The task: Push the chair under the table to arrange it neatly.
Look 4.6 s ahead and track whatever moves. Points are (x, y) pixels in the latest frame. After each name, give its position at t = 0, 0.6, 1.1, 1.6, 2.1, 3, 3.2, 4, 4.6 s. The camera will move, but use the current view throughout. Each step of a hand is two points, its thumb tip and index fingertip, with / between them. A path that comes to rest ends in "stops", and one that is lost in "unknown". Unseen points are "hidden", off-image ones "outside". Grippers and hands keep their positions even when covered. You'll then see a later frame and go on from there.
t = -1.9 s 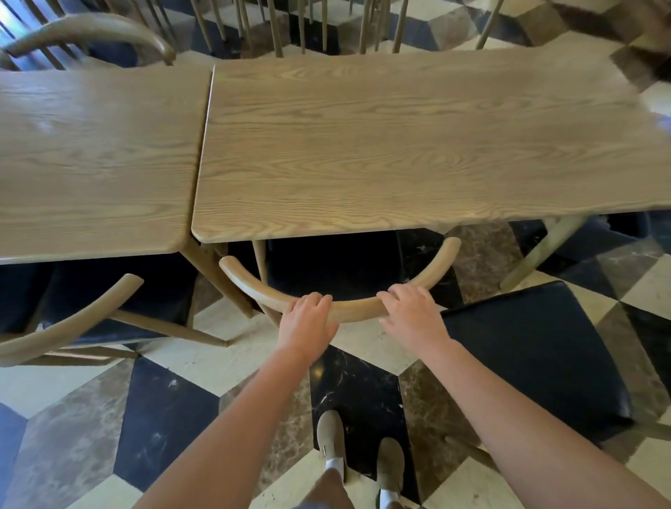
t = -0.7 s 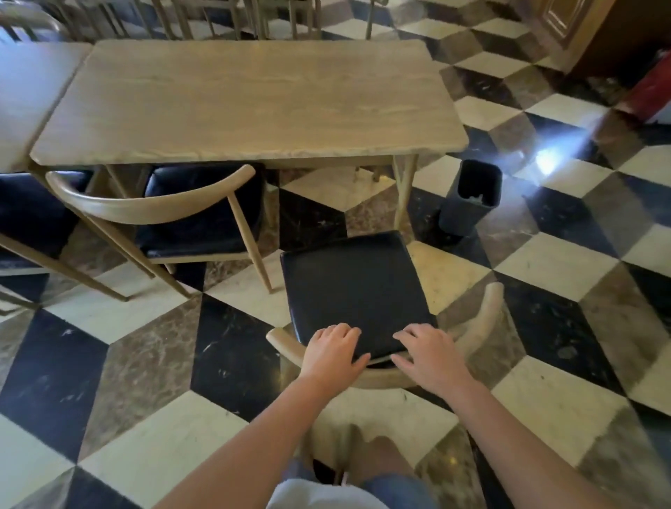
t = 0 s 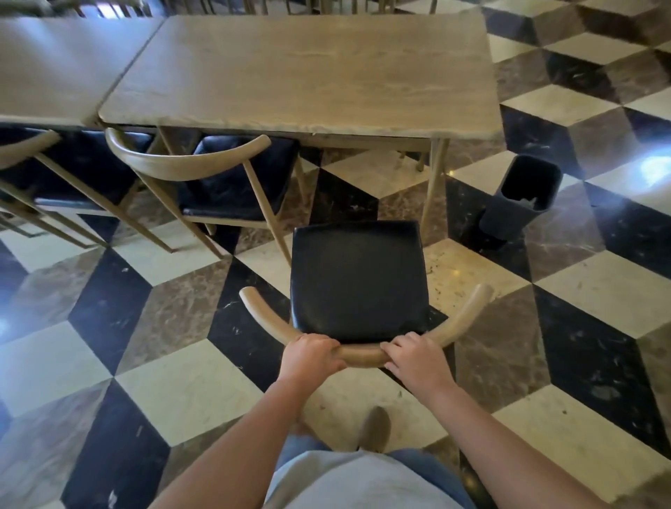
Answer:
wooden chair with black seat: (360, 292) (358, 261) (351, 189) (359, 163) (357, 160) (361, 170) stops
left hand: (345, 356)/(340, 343) (336, 319)/(330, 309) (338, 233)/(335, 226) (342, 194)/(338, 191) (335, 183)/(332, 179) (445, 132)/(439, 131) (527, 129)/(520, 122) outside outside
right hand: (381, 360)/(378, 339) (375, 328)/(375, 312) (377, 256)/(378, 237) (375, 211)/(378, 195) (368, 196)/(371, 184) (481, 136)/(489, 136) (564, 138)/(571, 135) outside outside

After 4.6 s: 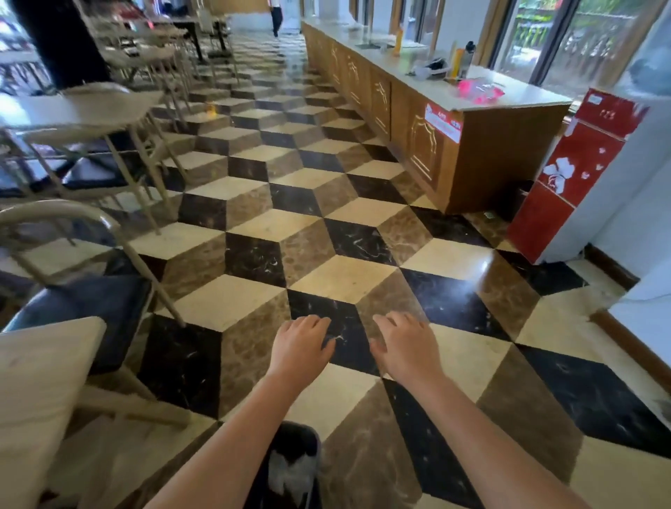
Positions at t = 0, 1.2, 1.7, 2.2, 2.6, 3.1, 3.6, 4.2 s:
wooden chair with black seat: (79, 294) (79, 294) (79, 294) (79, 294) (79, 294) (79, 294) (72, 284) (64, 291)
left hand: (334, 336)/(328, 315) (255, 154)/(250, 153) (210, 138)/(205, 140) (136, 122)/(129, 124) (82, 129)/(72, 133) (55, 169)/(47, 178) (62, 197)/(57, 206) (51, 204)/(52, 215)
right hand: (370, 336)/(374, 313) (271, 149)/(268, 147) (221, 136)/(218, 137) (147, 120)/(140, 119) (88, 129)/(78, 130) (48, 166)/(30, 169) (45, 197)/(36, 204) (29, 207)/(28, 211)

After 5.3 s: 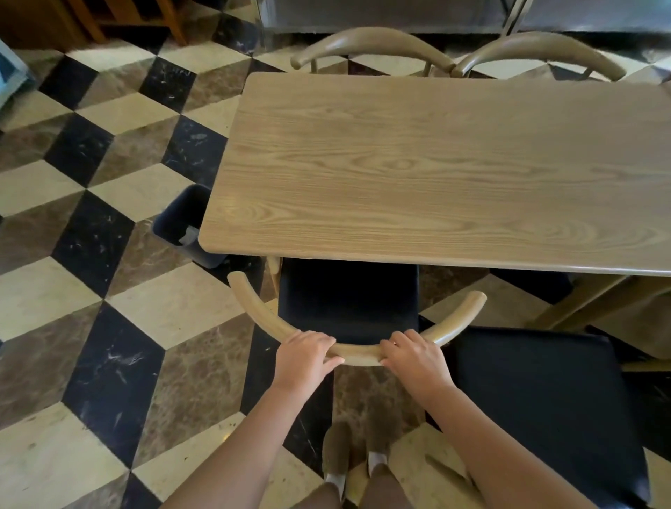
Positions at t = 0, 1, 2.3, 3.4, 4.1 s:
wooden chair with black seat: (550, 409) (550, 409) (546, 425) (524, 348) (517, 317)
left hand: (347, 355)/(337, 330) (446, 412)/(437, 389) outside outside/(651, 453) (652, 377)/(622, 352)
right hand: (398, 383)/(390, 361) (474, 404)/(479, 392) outside outside outside

